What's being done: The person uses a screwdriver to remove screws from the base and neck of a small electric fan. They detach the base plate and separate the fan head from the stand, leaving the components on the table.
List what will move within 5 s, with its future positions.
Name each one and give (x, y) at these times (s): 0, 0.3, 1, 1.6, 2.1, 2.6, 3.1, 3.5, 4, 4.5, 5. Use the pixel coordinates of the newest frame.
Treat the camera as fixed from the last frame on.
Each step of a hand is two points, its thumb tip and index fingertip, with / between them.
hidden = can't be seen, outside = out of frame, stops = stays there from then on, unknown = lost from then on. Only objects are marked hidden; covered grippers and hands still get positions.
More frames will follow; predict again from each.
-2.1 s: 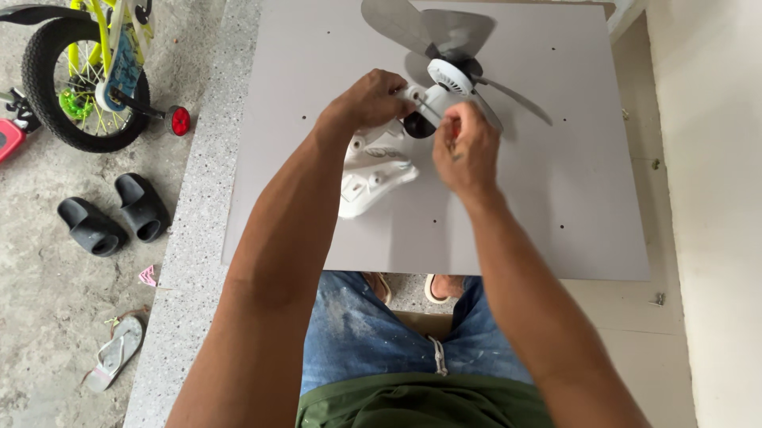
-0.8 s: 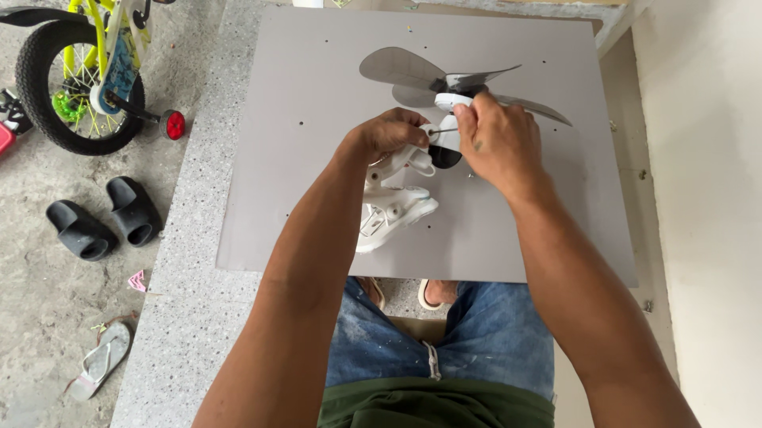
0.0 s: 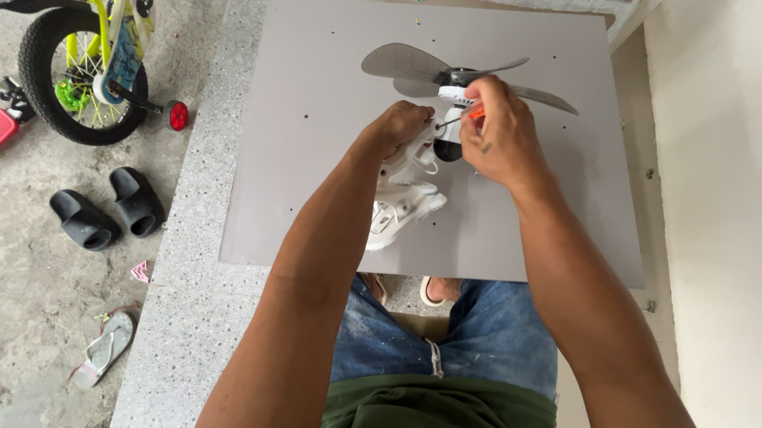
small white electric fan with gray blades: (441, 131) (440, 129) (440, 127) (408, 110) (411, 120) (409, 116) (409, 116) (412, 120) (401, 83) (403, 97) (403, 99)
orange-handled screwdriver: (469, 115) (470, 109) (485, 115) (451, 140) (461, 167) (516, 185) (487, 188) (448, 157) (441, 158) (485, 137) (490, 141)
left hand: (430, 110)/(432, 133) (428, 110)/(432, 130) (421, 109)/(428, 127) (414, 103)/(392, 113) (399, 105)/(392, 95) (475, 188)/(477, 186) (463, 165)/(462, 161) (401, 148)/(388, 129) (384, 106)/(389, 83) (377, 113)/(380, 94) (379, 106)/(381, 87)
right hand: (466, 108)/(475, 95) (460, 103)/(477, 103) (475, 114)/(484, 114) (445, 145)/(443, 148) (450, 167)/(452, 177) (503, 185)/(501, 190) (478, 188)/(482, 192) (450, 161)/(445, 163) (446, 164)/(437, 155) (479, 139)/(475, 129) (462, 157)/(488, 143)

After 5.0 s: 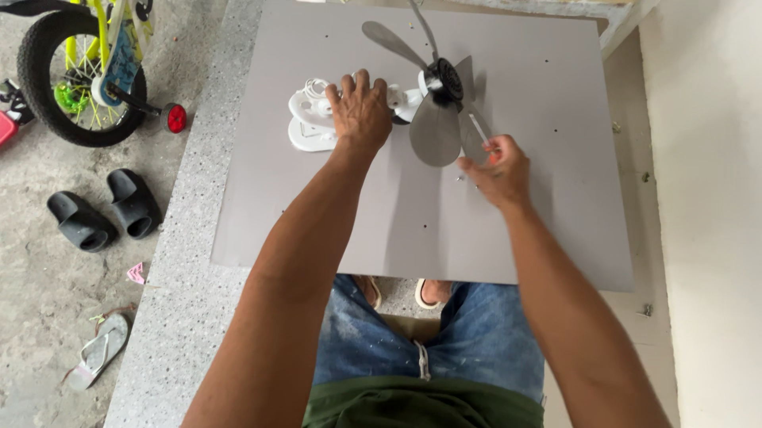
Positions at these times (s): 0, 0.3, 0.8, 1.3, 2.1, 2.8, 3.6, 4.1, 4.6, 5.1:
small white electric fan with gray blades: (401, 102) (405, 104) (404, 94) (406, 83) (394, 78) (404, 83) (401, 84) (399, 88) stops
orange-handled screwdriver: (488, 144) (480, 143) (484, 138) (483, 146) (411, 149) (407, 151) (405, 153) (395, 148) (399, 148) (402, 148)
left hand: (378, 109)/(379, 90) (404, 110)/(392, 115) (386, 87)/(382, 95) (387, 97)/(375, 84) (372, 106)/(363, 112) (372, 135)/(364, 116) stops
right hand: (461, 161)/(487, 146) (466, 147)/(478, 145) (475, 146)/(485, 144) (475, 149)/(482, 146) (412, 151)/(412, 148) (409, 153)/(406, 157) (407, 148)/(407, 159) (399, 148)/(396, 144) (404, 157)/(403, 151) (405, 152)/(403, 147)

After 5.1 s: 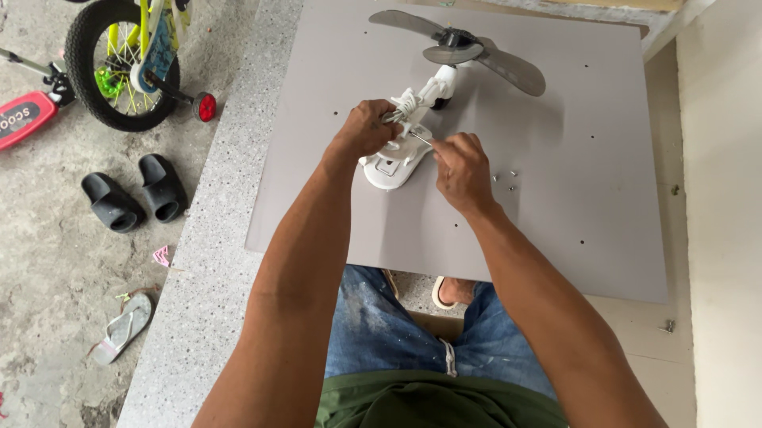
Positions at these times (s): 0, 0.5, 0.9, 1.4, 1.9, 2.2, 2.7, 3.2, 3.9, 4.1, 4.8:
orange-handled screwdriver: (432, 144) (444, 149) (449, 140) (441, 154) (445, 140) (437, 161) (466, 153) (457, 154) (445, 164) (446, 166) (445, 151)
left hand: (398, 130)/(396, 118) (398, 126)/(396, 114) (401, 124)/(397, 111) (395, 110)/(392, 103) (400, 104)/(399, 113) (411, 122)/(404, 132) (411, 146)/(407, 119) (410, 144)/(408, 126) (411, 142)/(408, 130) stops
right hand: (436, 149)/(433, 143) (439, 151)/(446, 135) (441, 145)/(453, 130) (439, 151)/(435, 153) (444, 136)/(446, 136) (440, 138)/(445, 152) (474, 155)/(473, 153) (465, 150)/(463, 156) (460, 140)/(454, 156) (451, 148)/(446, 171) (445, 153)/(443, 155)

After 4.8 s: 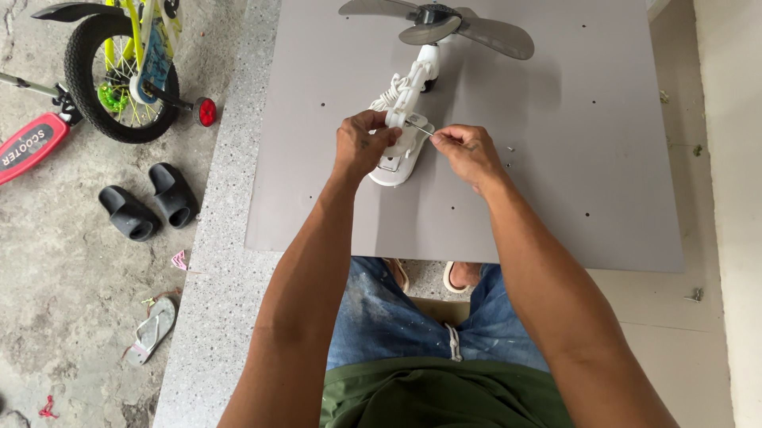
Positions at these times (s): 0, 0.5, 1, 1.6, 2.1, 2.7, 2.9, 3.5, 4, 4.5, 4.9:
orange-handled screwdriver: (433, 136) (433, 137) (441, 136) (438, 139) (453, 140) (453, 139) (449, 141) (446, 138) (467, 143) (469, 135) (473, 132)
left hand: (397, 133)/(392, 120) (397, 132)/(394, 120) (397, 132)/(393, 120) (387, 126)/(397, 121) (401, 136)/(408, 125) stops
right hand: (434, 137)/(433, 140) (433, 139)/(432, 142) (437, 143)/(444, 124) (441, 150)/(439, 139) (459, 148)/(453, 138) (458, 142)/(454, 137) (457, 153)/(452, 138) (459, 153)/(456, 142) (479, 124)/(473, 142) (481, 119)/(480, 126) (477, 128)/(485, 118)

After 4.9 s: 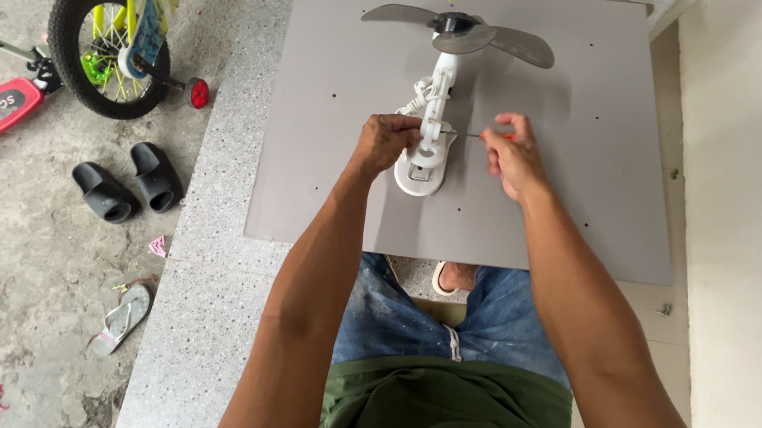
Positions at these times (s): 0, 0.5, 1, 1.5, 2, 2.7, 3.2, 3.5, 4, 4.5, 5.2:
small white electric fan with gray blades: (442, 82) (443, 81) (440, 82) (440, 82) (429, 72) (411, 82) (412, 53) (437, 72) (438, 82) stops
orange-handled screwdriver: (483, 137) (484, 137) (480, 140) (491, 143) (452, 133) (448, 142) (451, 141) (461, 141) (469, 140) (457, 148) (436, 146)
left hand: (417, 134)/(423, 125) (415, 134)/(422, 126) (416, 133)/(421, 125) (441, 107)/(421, 122) (412, 102)/(412, 126) (422, 117)/(398, 127) (415, 115)/(397, 113) (419, 123)/(411, 112) (425, 125)/(425, 123) (401, 144)/(405, 119) (421, 135)/(407, 125)
right hand: (488, 133)/(496, 124) (495, 130)/(497, 118) (488, 127)/(484, 139) (482, 137)/(480, 146) (446, 132)/(455, 127) (455, 141)/(447, 140) (458, 150)/(450, 146) (465, 147)/(457, 145) (471, 141)/(460, 138) (463, 163)/(454, 162) (413, 157)/(419, 146)

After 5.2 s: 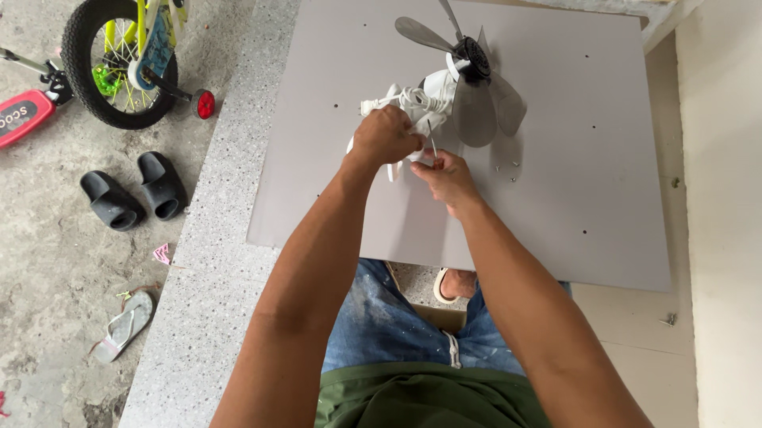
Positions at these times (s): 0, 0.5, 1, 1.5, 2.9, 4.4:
small white electric fan with gray blades: (436, 95) (437, 94) (441, 95) (441, 91) (444, 92) (451, 97)
left hand: (421, 145)/(407, 135) (411, 148)/(409, 142) (410, 168)/(412, 161) (420, 163)/(416, 153) (423, 157)/(418, 139) (421, 150)/(398, 103)
right hand: (413, 166)/(420, 155) (418, 167)/(426, 168) (426, 167)/(430, 168) (423, 164)/(427, 169) (436, 143)/(432, 151) (440, 143)/(433, 148)

